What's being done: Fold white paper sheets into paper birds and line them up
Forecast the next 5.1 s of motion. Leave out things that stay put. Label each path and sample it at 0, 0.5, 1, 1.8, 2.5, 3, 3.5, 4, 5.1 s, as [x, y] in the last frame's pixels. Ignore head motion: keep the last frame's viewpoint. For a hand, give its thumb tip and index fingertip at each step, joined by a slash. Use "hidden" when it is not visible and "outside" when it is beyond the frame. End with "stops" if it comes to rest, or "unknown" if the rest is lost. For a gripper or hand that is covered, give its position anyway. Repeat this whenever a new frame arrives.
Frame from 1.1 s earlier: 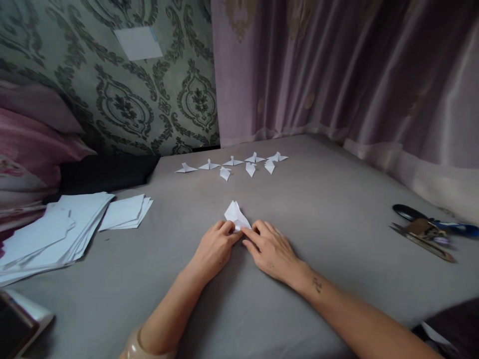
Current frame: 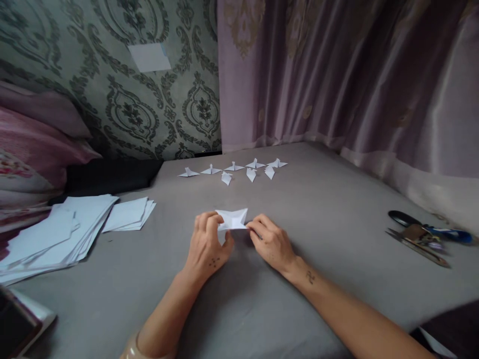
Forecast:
white paper being folded into a bird: [233, 220] [239, 225] [237, 223] [237, 223] [243, 222] stops
left hand: [226, 231]/[226, 222] [239, 241]/[242, 244] [239, 235]/[239, 238] [226, 231]/[221, 225] [235, 241]/[242, 237] [235, 242]/[248, 239] [238, 242]/[253, 239] [239, 244]/[258, 237] [235, 230]/[239, 227]
right hand: [252, 229]/[246, 231] [262, 237]/[252, 234] [255, 236]/[253, 238] [256, 239]/[247, 240] [256, 246]/[245, 243] [264, 233]/[259, 239] [266, 228]/[261, 233] [265, 227]/[261, 232] [265, 225]/[262, 229]

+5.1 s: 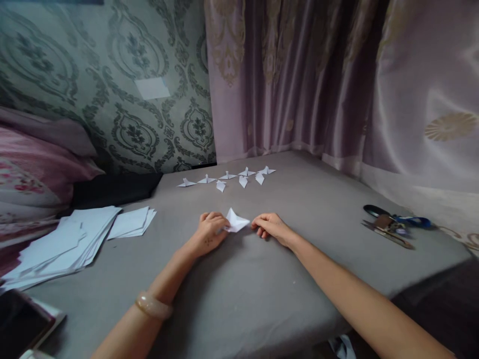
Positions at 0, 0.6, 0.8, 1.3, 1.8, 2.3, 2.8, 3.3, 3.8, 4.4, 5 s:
left hand: [228, 229]/[232, 226] [230, 213]/[238, 208] [226, 211]/[232, 207] [224, 216]/[225, 220] [230, 221]/[230, 225] [227, 218]/[230, 223] [222, 217]/[218, 214] [228, 222]/[229, 219] [231, 223]/[232, 225] [233, 223]/[228, 228] [235, 224]/[229, 223]
right hand: [254, 224]/[252, 227] [241, 214]/[237, 214] [237, 212]/[233, 216] [241, 213]/[238, 215] [239, 218]/[236, 220] [241, 217]/[237, 216] [239, 221]/[235, 220] [242, 219]/[239, 218] [241, 220]/[237, 221] [238, 224]/[236, 225] [238, 223]/[241, 220]

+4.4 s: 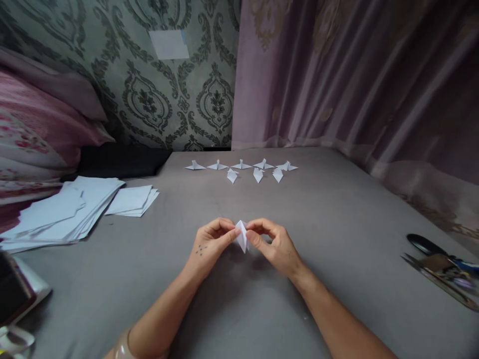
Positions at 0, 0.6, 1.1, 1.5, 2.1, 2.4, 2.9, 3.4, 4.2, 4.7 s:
white paper being folded into a bird: [242, 235] [243, 237] [244, 229] [244, 227] [249, 240] [249, 246] [229, 217] [231, 217] [240, 240] [245, 239]
left hand: [241, 230]/[235, 233] [244, 231]/[236, 228] [241, 232]/[234, 233] [246, 233]/[242, 226] [251, 239]/[246, 246] [251, 242]/[246, 250] [229, 222]/[228, 220] [231, 225]/[228, 223] [248, 248]/[247, 245] [248, 244]/[251, 243]
right hand: [248, 233]/[245, 232] [248, 230]/[252, 225] [245, 233]/[249, 219] [247, 231]/[250, 216] [247, 231]/[251, 243] [248, 228]/[247, 233] [254, 236]/[247, 231] outside [270, 302]/[264, 286] [280, 277]/[278, 270]

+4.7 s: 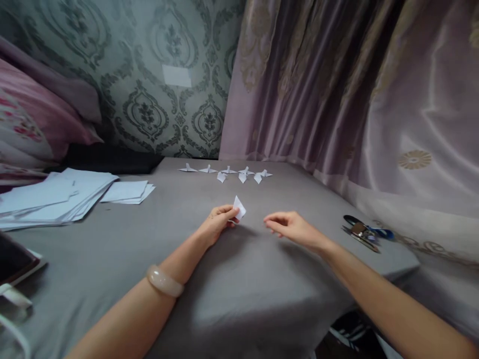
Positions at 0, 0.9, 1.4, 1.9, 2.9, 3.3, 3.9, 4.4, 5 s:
left hand: [242, 210]/[243, 214] [224, 202]/[230, 197] [228, 216]/[235, 214] [230, 212]/[235, 213] [232, 208]/[233, 213] [231, 209]/[231, 213] [231, 209]/[232, 209] [229, 215]/[236, 216] [244, 222]/[239, 219]
right hand: [265, 223]/[263, 226] [242, 206]/[234, 207] [240, 216]/[238, 214] [241, 215]/[237, 214] [242, 209]/[240, 214] [241, 209]/[241, 214] [241, 210]/[242, 211] [249, 216]/[237, 215] [252, 216]/[240, 214]

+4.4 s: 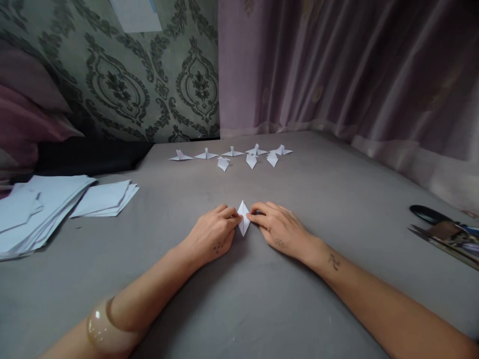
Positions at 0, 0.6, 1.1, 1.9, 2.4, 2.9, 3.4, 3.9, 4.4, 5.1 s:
left hand: [232, 226]/[243, 223] [254, 236]/[248, 227] [247, 225]/[243, 232] [250, 212]/[249, 209] [237, 218]/[239, 218] [232, 227]/[239, 224] [234, 220]/[237, 224] [234, 218]/[236, 222] [235, 219]/[234, 223] [231, 235]/[240, 231]
right hand: [262, 222]/[245, 221] [266, 223]/[248, 220] [268, 215]/[255, 211] [258, 213]/[257, 221] [250, 216]/[250, 221] [256, 224]/[246, 221] [251, 217]/[248, 220] [250, 215]/[248, 220] [249, 214]/[250, 219] [261, 226]/[241, 220]

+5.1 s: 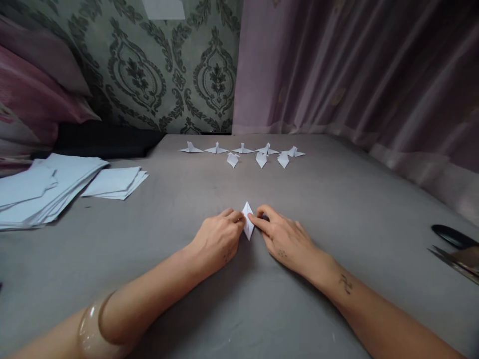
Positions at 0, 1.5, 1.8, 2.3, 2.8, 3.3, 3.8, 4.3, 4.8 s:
white paper being folded into a bird: [248, 220] [260, 202] [264, 207] [264, 211] [261, 222] [259, 222] [259, 223] [266, 215] [255, 218]
left hand: [235, 232]/[244, 230] [250, 216]/[249, 216] [260, 225]/[255, 208] [255, 214]/[254, 208] [259, 221]/[257, 220] [263, 221]/[255, 213] [261, 220]/[255, 219] [264, 222]/[261, 216] [256, 214]/[252, 217]
right hand: [267, 228]/[247, 218] [273, 218]/[269, 209] [272, 212]/[266, 211] [274, 216]/[264, 216] [272, 224]/[263, 223] [265, 222]/[258, 219] [259, 227]/[252, 220] [272, 213]/[267, 216] [261, 216]/[254, 218]

